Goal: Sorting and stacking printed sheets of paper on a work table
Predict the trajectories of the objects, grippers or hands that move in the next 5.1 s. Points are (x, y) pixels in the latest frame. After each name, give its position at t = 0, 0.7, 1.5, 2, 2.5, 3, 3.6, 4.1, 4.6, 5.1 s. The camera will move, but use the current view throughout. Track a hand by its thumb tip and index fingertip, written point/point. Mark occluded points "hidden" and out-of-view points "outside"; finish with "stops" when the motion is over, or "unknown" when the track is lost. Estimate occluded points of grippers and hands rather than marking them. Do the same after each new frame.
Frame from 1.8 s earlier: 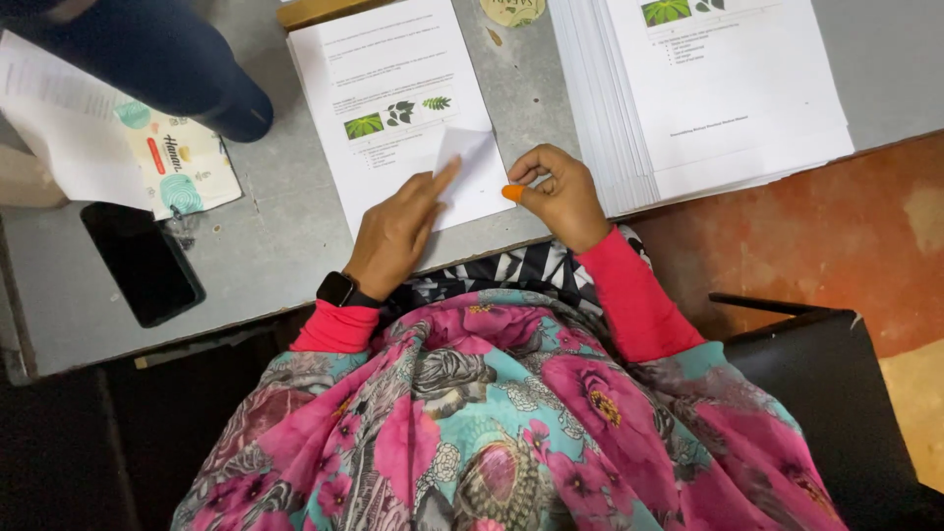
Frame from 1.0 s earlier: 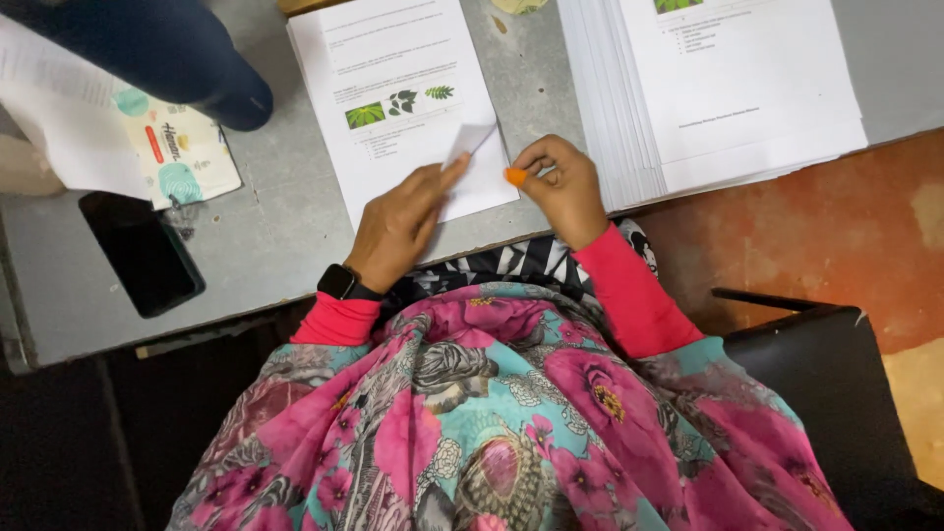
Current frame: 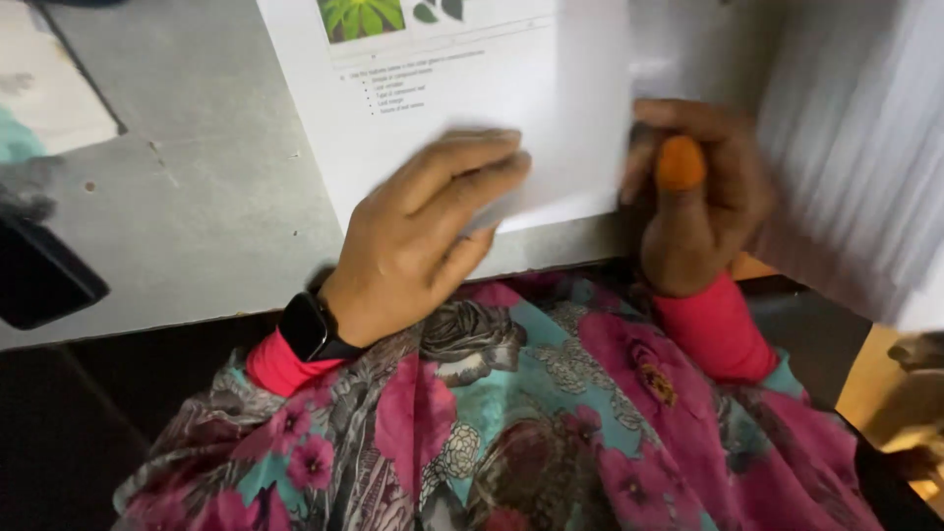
printed sheets with leaf pictures: (435, 37) (476, 114) (484, 116) (486, 61) outside outside (428, 89) (615, 228) outside outside
left hand: (495, 211)/(520, 165) (537, 268)/(540, 232) (546, 269)/(544, 233) (521, 215)/(551, 173) (621, 281)/(621, 123) outside (183, 104)/(93, 25) unknown
right hand: (683, 153)/(654, 116) (709, 252)/(692, 220) (708, 241)/(688, 208) (790, 218)/(735, 189) (601, 100)/(597, 71) (898, 189)/outside (740, 242)/(835, 176) outside outside outside

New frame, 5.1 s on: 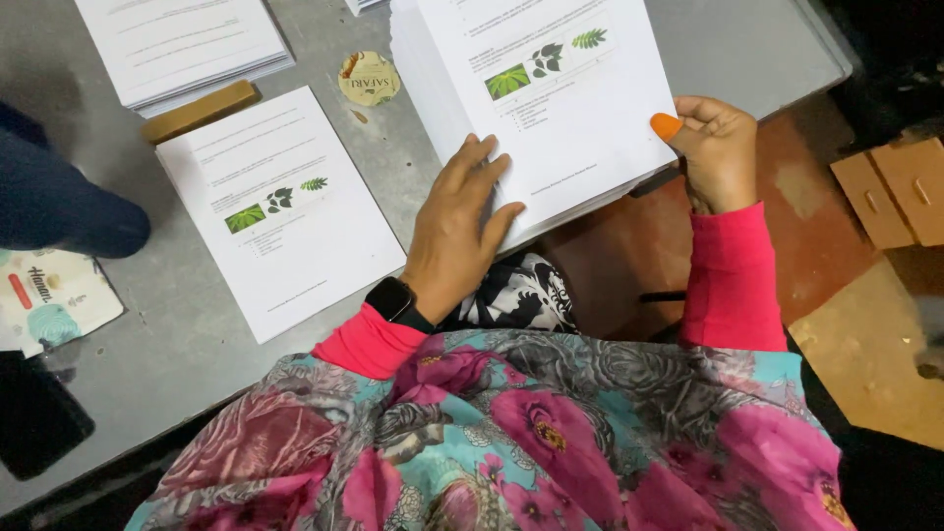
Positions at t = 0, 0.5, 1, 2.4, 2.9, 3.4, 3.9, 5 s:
printed sheets with leaf pictures: (546, 66) (534, 70) (530, 85) (521, 110) stops
printed sheets with leaf pictures: (277, 204) (277, 204) (277, 204) (277, 204) (263, 215) stops
left hand: (518, 204)/(506, 161) (518, 211)/(503, 167) (521, 217)/(505, 172) (448, 225)/(444, 188) (360, 304)/(335, 286) (350, 298)/(342, 271) (335, 294)/(337, 260) (345, 298)/(347, 262)
right hand: (651, 120)/(658, 106) (642, 122)/(648, 105) (646, 129)/(650, 102) (575, 207)/(577, 182) (391, 263)/(377, 230) (396, 256)/(381, 232) (399, 255)/(386, 239) (394, 249)/(386, 241)

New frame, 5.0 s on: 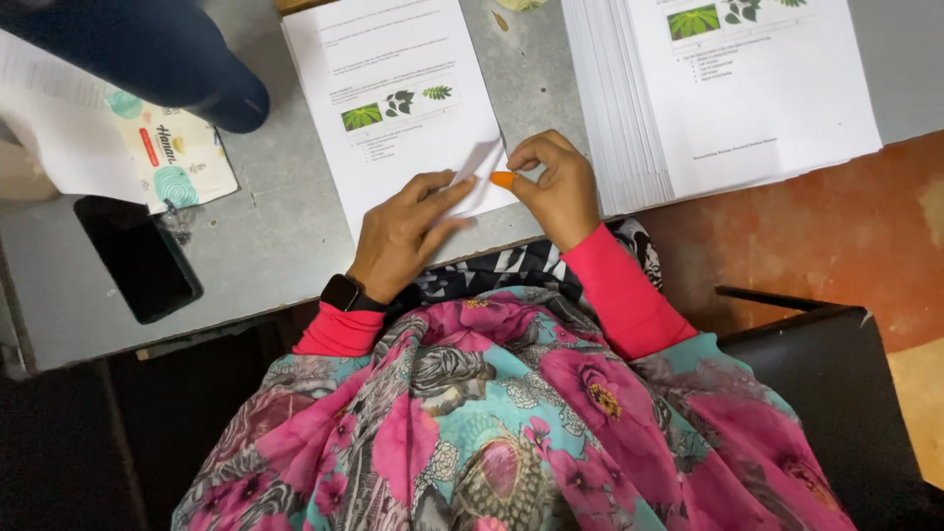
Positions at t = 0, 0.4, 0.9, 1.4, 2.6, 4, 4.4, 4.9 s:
printed sheets with leaf pictures: (395, 108) (395, 106) (394, 105) (428, 115) (402, 158) outside outside outside
left hand: (464, 220)/(474, 182) (458, 215)/(476, 183) (461, 223)/(475, 185) (489, 215)/(441, 124) (293, 178)/(267, 141) (614, 40)/outside (639, 38)/outside (651, 55)/outside
right hand: (515, 178)/(510, 168) (514, 177)/(510, 167) (517, 180)/(511, 168) (486, 194)/(477, 151) (523, 168)/(556, 136) (912, 78)/(916, 61) (889, 64)/(893, 45) (881, 66)/(880, 49)

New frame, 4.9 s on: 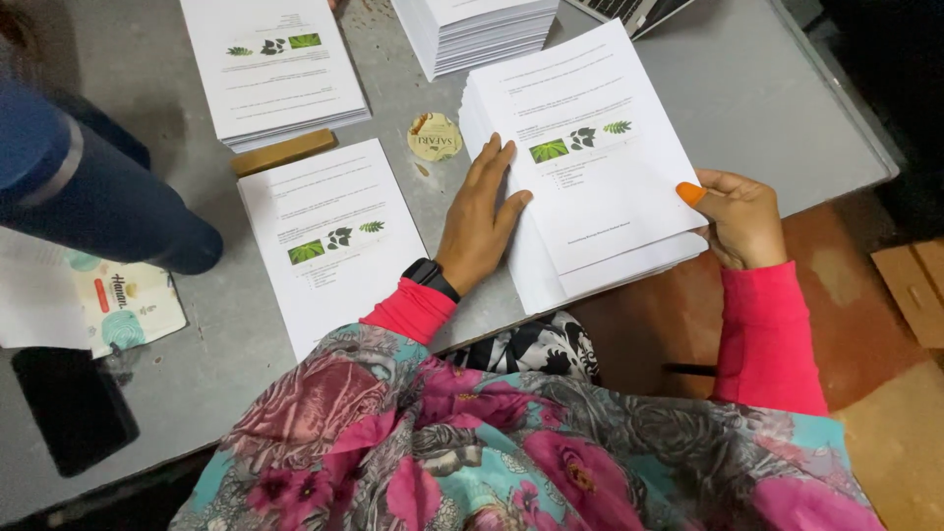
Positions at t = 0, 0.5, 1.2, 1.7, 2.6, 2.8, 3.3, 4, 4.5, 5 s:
printed sheets with leaf pictures: (583, 142) (583, 147) (585, 148) (586, 153) (566, 182) stops
left hand: (524, 193)/(509, 145) (529, 201)/(520, 157) (552, 225)/(527, 159) (552, 226)/(529, 164) (383, 311)/(381, 302) (399, 332)/(375, 319) (364, 314)/(366, 316) (377, 323)/(391, 309) (381, 325)/(357, 306) (397, 342)/(378, 319)
right hand: (682, 188)/(679, 177) (683, 193)/(683, 180) (679, 189)/(684, 177) (682, 208)/(691, 190) (467, 317)/(448, 292) (445, 305)/(433, 287) (441, 303)/(439, 286) (442, 297)/(436, 284) (444, 300)/(440, 290) (440, 300)/(440, 291)

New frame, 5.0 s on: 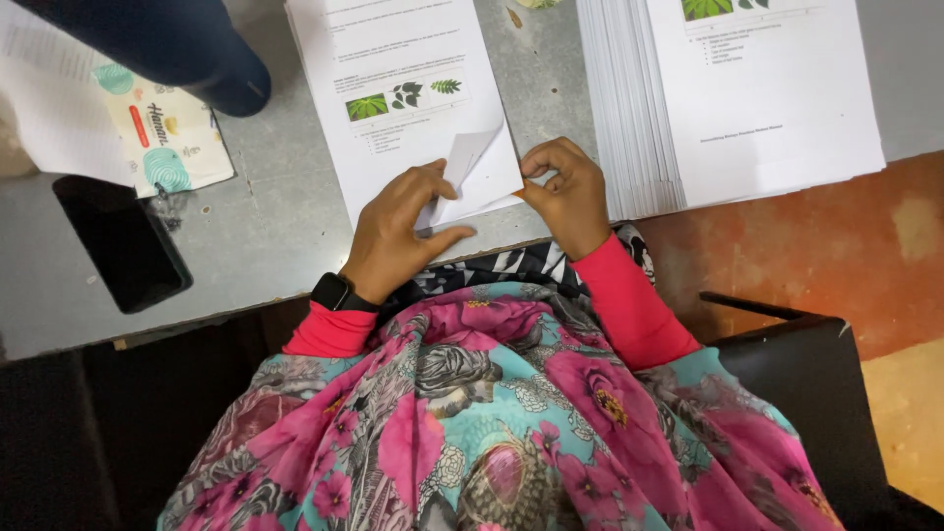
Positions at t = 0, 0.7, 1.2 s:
left hand: (470, 229)/(453, 199) (469, 224)/(463, 167) (458, 217)/(455, 151)

